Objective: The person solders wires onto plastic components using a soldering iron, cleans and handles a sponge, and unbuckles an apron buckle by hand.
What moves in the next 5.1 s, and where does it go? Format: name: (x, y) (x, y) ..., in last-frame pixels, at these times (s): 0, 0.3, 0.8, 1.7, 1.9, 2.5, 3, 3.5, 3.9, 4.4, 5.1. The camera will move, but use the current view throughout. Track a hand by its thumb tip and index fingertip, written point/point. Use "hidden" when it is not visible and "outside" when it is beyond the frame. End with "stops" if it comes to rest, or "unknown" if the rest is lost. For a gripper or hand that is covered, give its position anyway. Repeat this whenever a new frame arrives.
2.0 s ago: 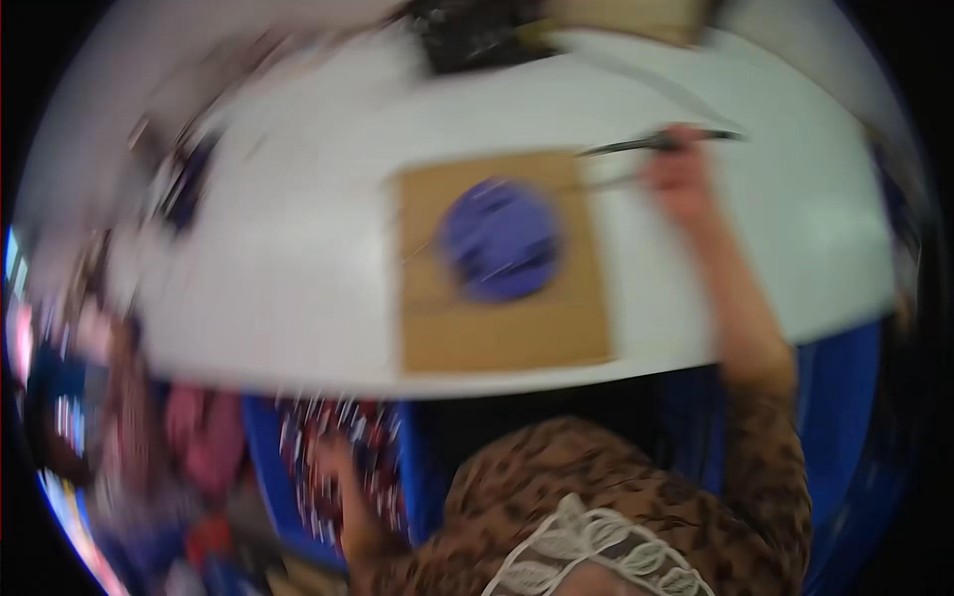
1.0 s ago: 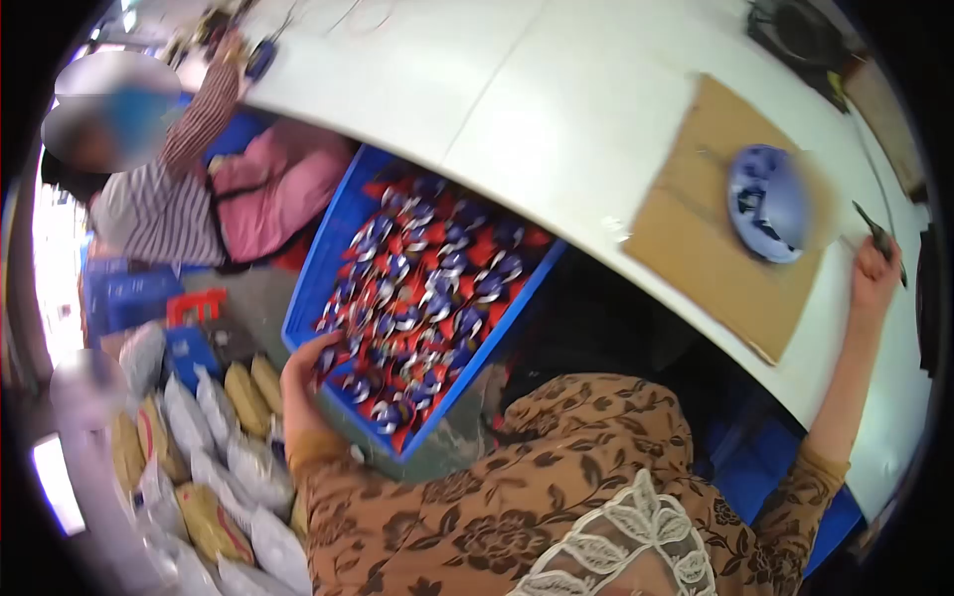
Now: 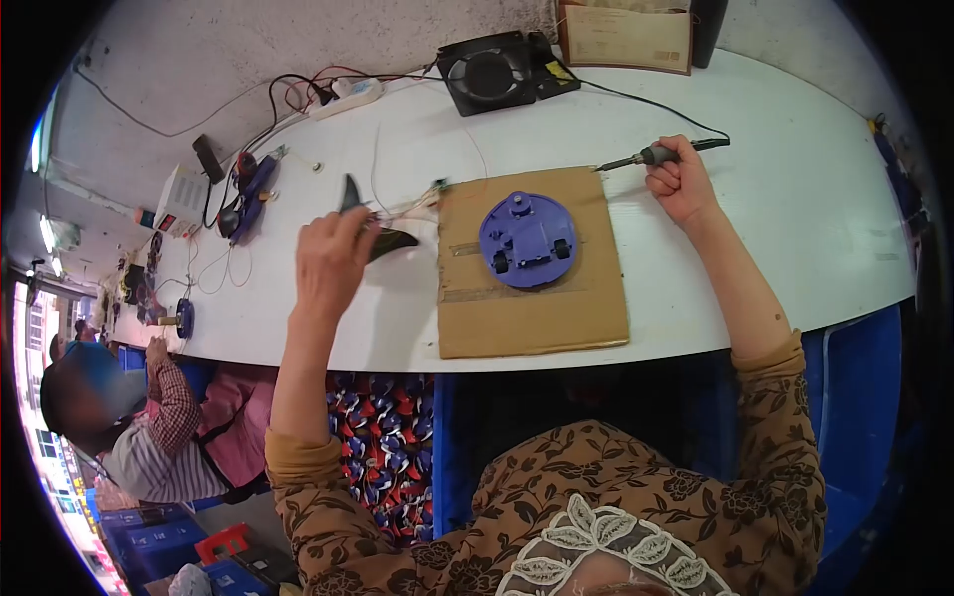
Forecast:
soldering iron: (660, 153) (656, 158) (650, 167) (624, 202) (615, 211) (605, 224) (604, 225) (605, 226) (606, 225) stops
round purple wheeled toy base: (528, 240) (528, 240) (528, 240) (525, 277) (515, 286) stops
black and red toy shell with wires and circuit board: (367, 231) (331, 246) (288, 259) stops
left hand: (362, 228)/(360, 212) (320, 260)/(338, 241) (436, 232)/(424, 222) (537, 297)/(495, 237) (496, 288)/(497, 280) (514, 283)/(511, 284) stops
right hand: (663, 139)/(666, 150) (660, 142)/(663, 155) (656, 151)/(655, 161) (628, 182)/(629, 199) (616, 193)/(619, 210) (609, 205)/(611, 222) (608, 205)/(607, 222) (609, 206)/(608, 223) (611, 205)/(611, 224) stops

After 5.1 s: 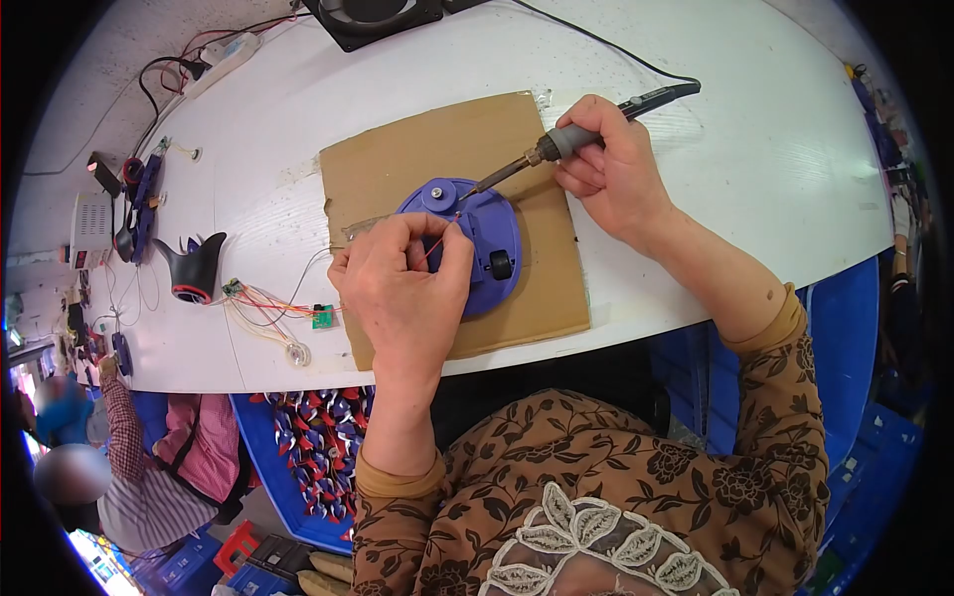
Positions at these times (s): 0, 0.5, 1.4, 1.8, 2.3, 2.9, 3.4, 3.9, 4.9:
soldering iron: (577, 137) (576, 135) (565, 113) (560, 131) (540, 179) (531, 187) (530, 189) (531, 185) (541, 157)
left hand: (447, 235)/(442, 245) (289, 306)/(254, 290) (302, 161)/(298, 164) (286, 171)/(287, 172) (418, 308)/(411, 313) (424, 308)/(424, 327) (423, 310)/(423, 321) (421, 307)/(422, 320) (428, 305)/(409, 306)
right hand: (580, 109)/(583, 135) (587, 105)/(579, 127) (573, 85)/(565, 108) (568, 100)/(567, 124) (536, 152)/(545, 174) (525, 159)/(531, 179) (524, 159)/(530, 179) (528, 156)/(535, 175) (547, 121)/(552, 147)

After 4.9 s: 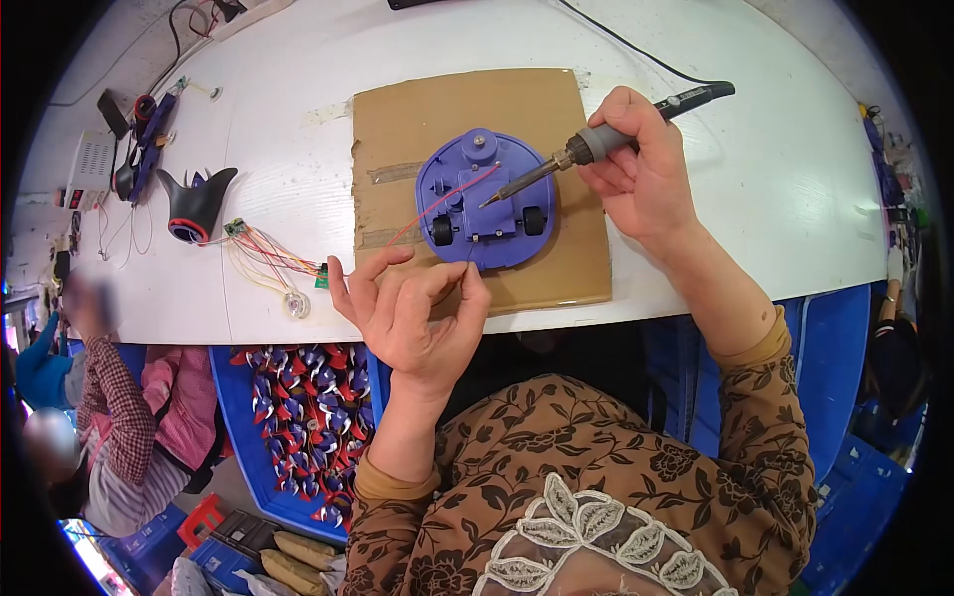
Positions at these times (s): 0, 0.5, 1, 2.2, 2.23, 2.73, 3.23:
soldering iron: (605, 140) (658, 102) (655, 99) (640, 108) stops
round purple wheeled toy base: (486, 200) (466, 189) (325, 174) (247, 197) (236, 192) (163, 180) (163, 180)
black and red toy shell with wires and circuit board: (195, 206) (195, 206) (195, 206) (229, 189) (220, 183) (151, 177) (151, 177)
left hand: (466, 269)/(452, 266) (489, 215)/(426, 133) (249, 189)/(206, 178) (276, 197)/(207, 181) (267, 190)/(196, 182) (227, 194)/(161, 192) (253, 206)/(216, 189)
right hand: (617, 107)/(618, 133) (672, 74)/(674, 97) (667, 76)/(664, 90) (634, 88)/(628, 103) (638, 88)/(632, 103) (646, 85)/(651, 103) (644, 82)/(646, 98)

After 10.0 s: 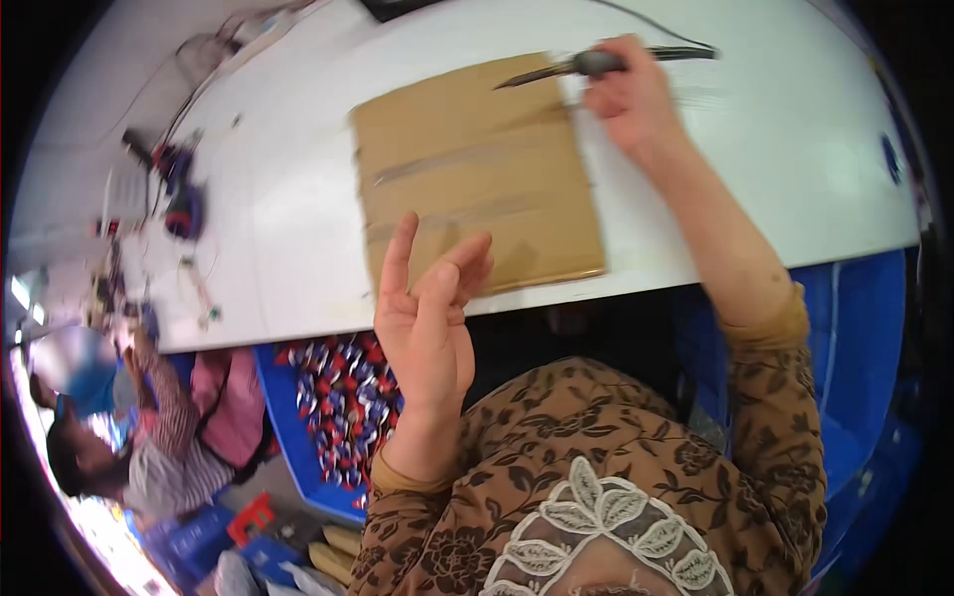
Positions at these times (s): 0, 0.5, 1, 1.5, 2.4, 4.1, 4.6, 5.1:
soldering iron: (604, 63) (619, 60) (630, 62) (635, 60) (631, 59) hidden hidden hidden
left hand: (445, 266)/(411, 222) (372, 311)/(348, 275) (388, 323)/(363, 287) (380, 335)/(382, 283) (351, 329)/(391, 286) unknown
right hand: (605, 40)/(605, 56) (623, 43)/(626, 58) (636, 46)/(633, 57) stops

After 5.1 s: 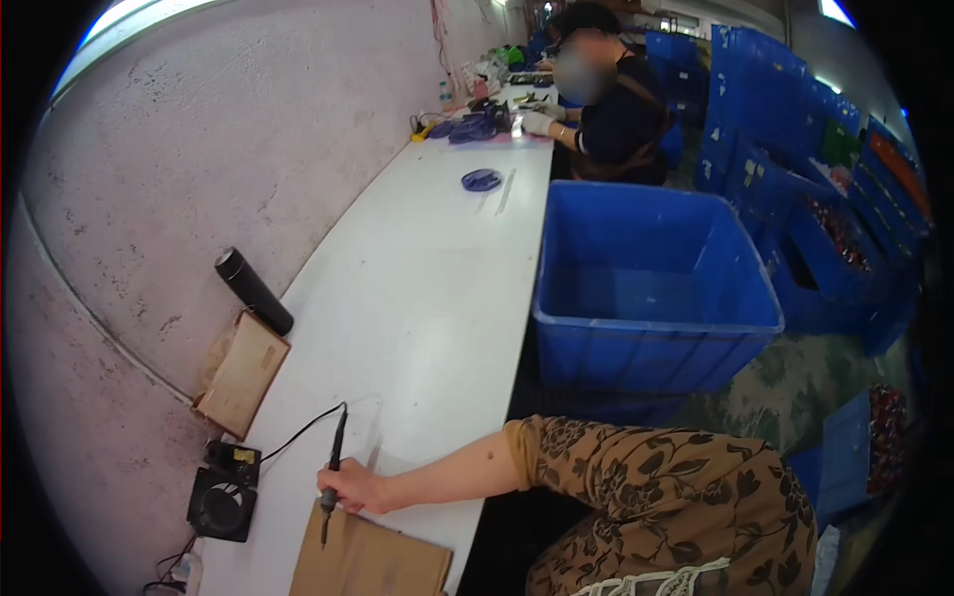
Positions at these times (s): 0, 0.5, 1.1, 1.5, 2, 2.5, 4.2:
round purple wheeled toy base: (481, 180) (481, 180) (481, 180) (481, 180) (481, 180) (481, 180) (507, 233)

